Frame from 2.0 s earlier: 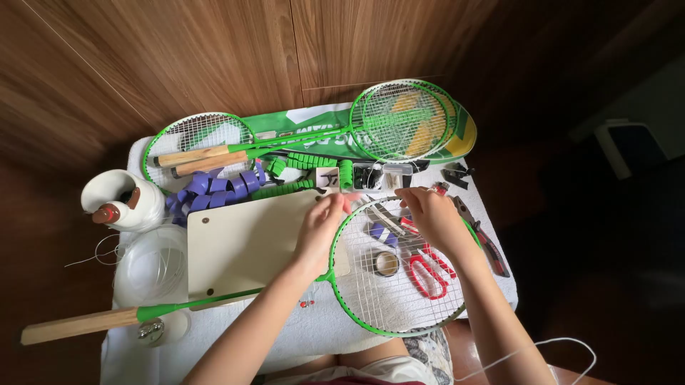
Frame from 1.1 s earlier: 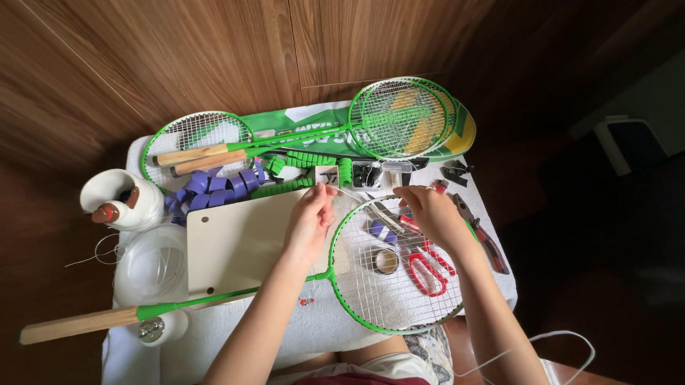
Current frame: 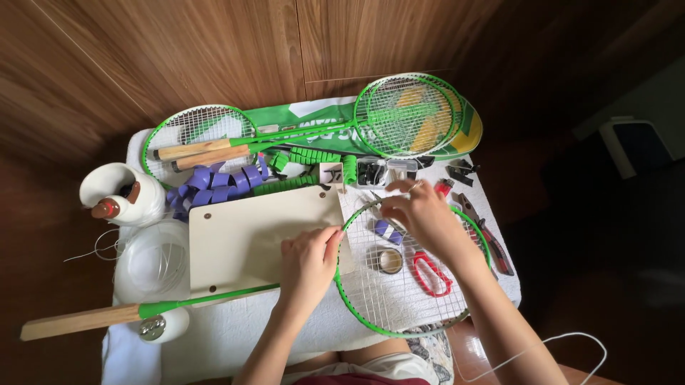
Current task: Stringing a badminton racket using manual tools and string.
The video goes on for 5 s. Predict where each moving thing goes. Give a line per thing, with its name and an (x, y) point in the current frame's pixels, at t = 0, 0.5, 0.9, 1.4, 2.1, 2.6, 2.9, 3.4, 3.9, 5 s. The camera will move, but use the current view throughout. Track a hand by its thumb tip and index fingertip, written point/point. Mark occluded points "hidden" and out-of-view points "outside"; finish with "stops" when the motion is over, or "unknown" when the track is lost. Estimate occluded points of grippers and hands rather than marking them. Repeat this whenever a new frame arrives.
length of white racket string: (562, 336) (454, 144) (442, 173) (436, 184) (423, 208) (403, 217) (394, 224) (390, 231) (377, 223) (394, 211)
left hand: (340, 236)/(338, 230) (338, 236)/(344, 219) (340, 238)/(343, 215) (338, 237)/(340, 221) (338, 238)/(339, 229) stops
right hand: (386, 217)/(382, 213) (410, 197)/(406, 199) (447, 168)/(447, 179) (426, 211)/(422, 219) (424, 216)/(422, 207) (411, 217)/(406, 215) (403, 223)/(399, 221) (393, 230)/(396, 226) (377, 228)/(387, 234) (395, 214)/(400, 230)

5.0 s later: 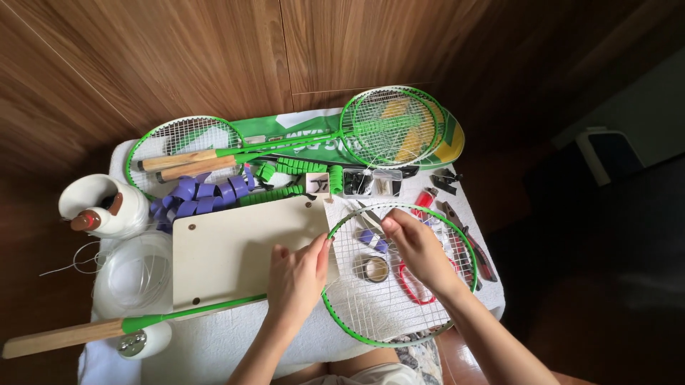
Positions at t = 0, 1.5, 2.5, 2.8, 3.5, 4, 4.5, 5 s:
length of white racket string: (382, 219) (381, 199) (412, 221) (396, 216) (353, 229) (314, 255) (417, 217) (412, 207)
left hand: (328, 244)/(328, 240) (328, 245)/(326, 239) (329, 247)/(327, 242) (328, 249)/(327, 245) (327, 250)/(327, 237) (323, 257)/(319, 267) (328, 248)/(327, 241) (329, 248)/(328, 242)
right hand: (384, 222)/(389, 238) (386, 201)/(378, 218) (418, 235)/(410, 214) (406, 227)/(402, 217) (360, 232)/(353, 231) (316, 251)/(312, 253) (428, 222)/(417, 201) (413, 201)/(405, 195)

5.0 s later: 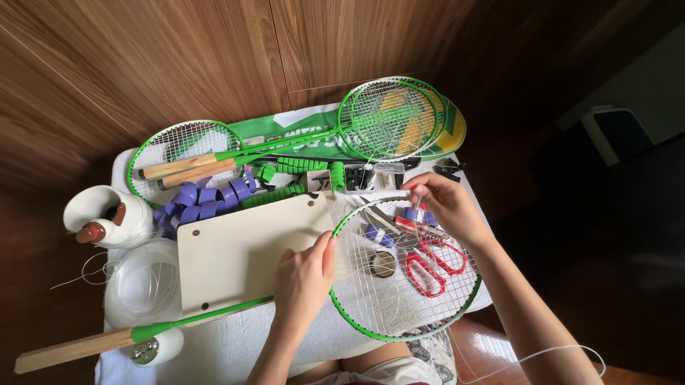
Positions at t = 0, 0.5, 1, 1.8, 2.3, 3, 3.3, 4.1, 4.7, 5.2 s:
length of white racket string: (413, 198) (342, 308) (441, 216) (481, 261) (427, 234) (432, 258) (433, 278) (333, 228) (332, 225) (330, 222)
left hand: (332, 243)/(331, 237) (331, 239)/(329, 230) (329, 237)/(327, 234) (337, 242)/(335, 235) (344, 235)/(338, 235) (343, 238)/(342, 237) (325, 228)/(326, 223) (332, 231)/(327, 229) (332, 226)/(331, 226) (326, 217)/(333, 228)
right hand: (414, 192)/(406, 186) (338, 310)/(323, 307) (402, 219)/(408, 204) (467, 254)/(480, 224) (429, 239)/(427, 227) (394, 229)/(391, 226) (389, 249)/(381, 222) (457, 258)/(474, 227) stops

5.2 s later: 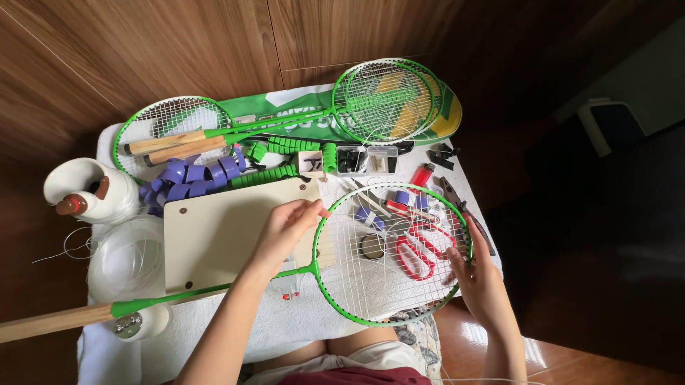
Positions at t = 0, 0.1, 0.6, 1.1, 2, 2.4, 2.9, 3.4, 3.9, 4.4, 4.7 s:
length of white racket string: (323, 210) (314, 206) (301, 199) (286, 194) (275, 230) (279, 219) (124, 232) (437, 217) (406, 214) (392, 228) (472, 163)
left hand: (318, 204)/(326, 216) (308, 202)/(314, 217) (287, 191)/(305, 202) (275, 199)/(285, 180) (284, 206)/(296, 196) (249, 227)/(258, 222) (69, 236)/(70, 256) (296, 261)/(256, 227) (326, 244)/(325, 222) stops
right hand: (449, 252)/(468, 218) (449, 253)/(470, 218) (451, 254)/(474, 218) (454, 254)/(476, 220) (453, 256)/(474, 221) (452, 254)/(473, 221) (455, 256)/(473, 221) (446, 223)/(451, 203) (417, 210)/(410, 204) (396, 233)/(394, 224) (512, 152)/(484, 175)

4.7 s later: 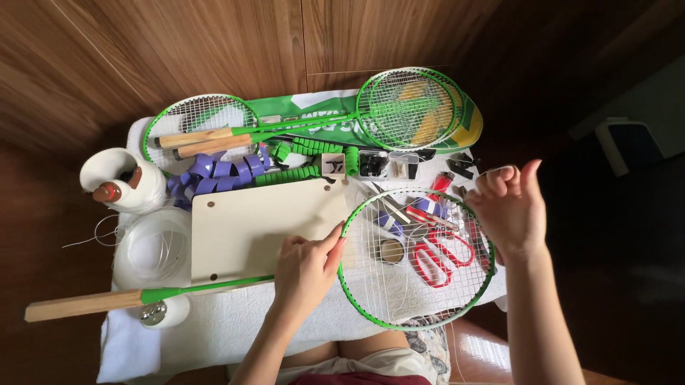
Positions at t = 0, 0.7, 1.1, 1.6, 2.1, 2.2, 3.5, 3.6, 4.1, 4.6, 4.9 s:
length of white racket string: (492, 171) (457, 203) (386, 199) (479, 137) (586, 170) (564, 205) (451, 223) (430, 219) (422, 223) (413, 226) (410, 210)
left hand: (343, 242)/(345, 223) (340, 243)/(345, 225) (341, 243)/(343, 227) (341, 243)/(343, 228) (342, 241)/(344, 226) (340, 245)/(342, 229) (356, 230)/(346, 229) (357, 232)/(347, 230) (345, 234)/(352, 208) stops
right hand: (533, 162)/(504, 183) (461, 210)/(452, 196) (380, 207)/(372, 180) (458, 150)/(458, 145) outside (644, 155)/(641, 135) (453, 232)/(454, 214) (430, 228)/(431, 217) (428, 225)/(424, 222) (416, 233)/(416, 225) (411, 219)/(414, 212)

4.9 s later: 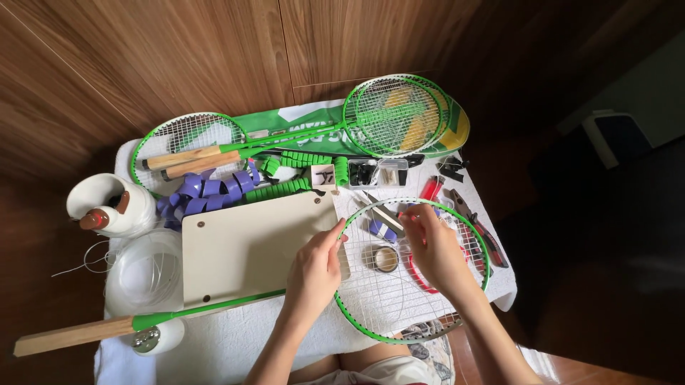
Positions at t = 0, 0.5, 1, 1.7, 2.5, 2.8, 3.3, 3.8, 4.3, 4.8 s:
length of white racket string: (401, 216) (413, 231) (415, 224) (403, 218) (417, 228) (410, 213) (411, 243) (418, 243) (412, 241) (408, 238)
left hand: (336, 244)/(343, 221) (414, 239)/(409, 223) (411, 225)/(405, 231) (400, 218)/(396, 239) (410, 235)/(387, 248) (405, 212)/(379, 235) (414, 257)/(404, 248) (419, 247)/(411, 249) (411, 244)/(409, 254) (404, 250)/(406, 260)
right hand: (403, 225)/(406, 218) (472, 240)/(470, 227) (475, 240)/(463, 230) (476, 238)/(463, 230) (477, 238)/(463, 226) (476, 240)/(466, 231) (480, 242)/(469, 232) stops

